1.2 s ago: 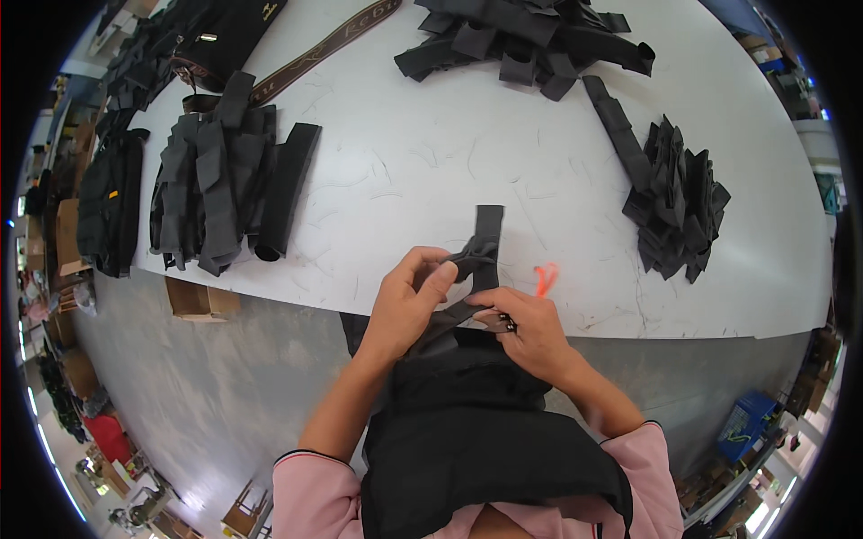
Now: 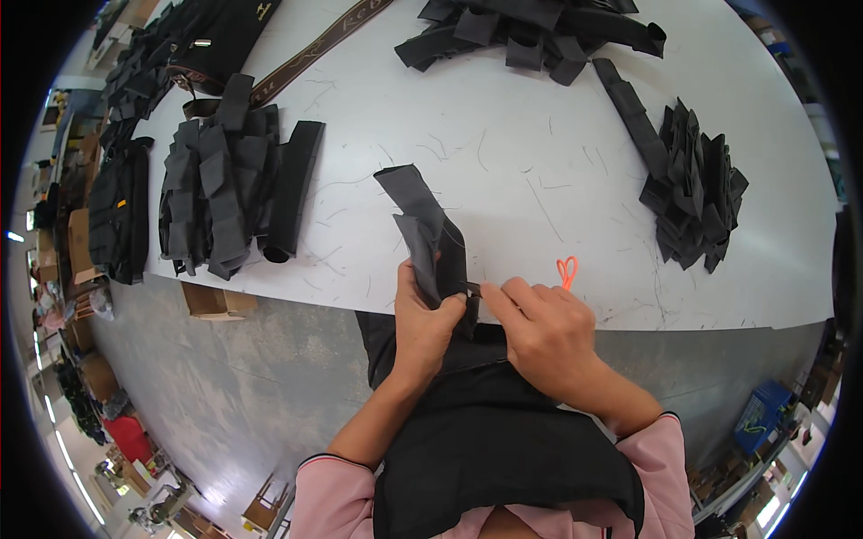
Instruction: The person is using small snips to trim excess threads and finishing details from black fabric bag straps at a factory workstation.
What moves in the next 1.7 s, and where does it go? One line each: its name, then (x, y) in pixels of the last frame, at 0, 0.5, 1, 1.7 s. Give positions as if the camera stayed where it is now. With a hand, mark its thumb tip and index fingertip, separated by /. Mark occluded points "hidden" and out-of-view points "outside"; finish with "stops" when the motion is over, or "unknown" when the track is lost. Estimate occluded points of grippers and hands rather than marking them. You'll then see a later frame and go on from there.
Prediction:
right hand: (514, 310)/(494, 289) (509, 303)/(498, 291) (498, 298)/(495, 294) (511, 299)/(496, 284)

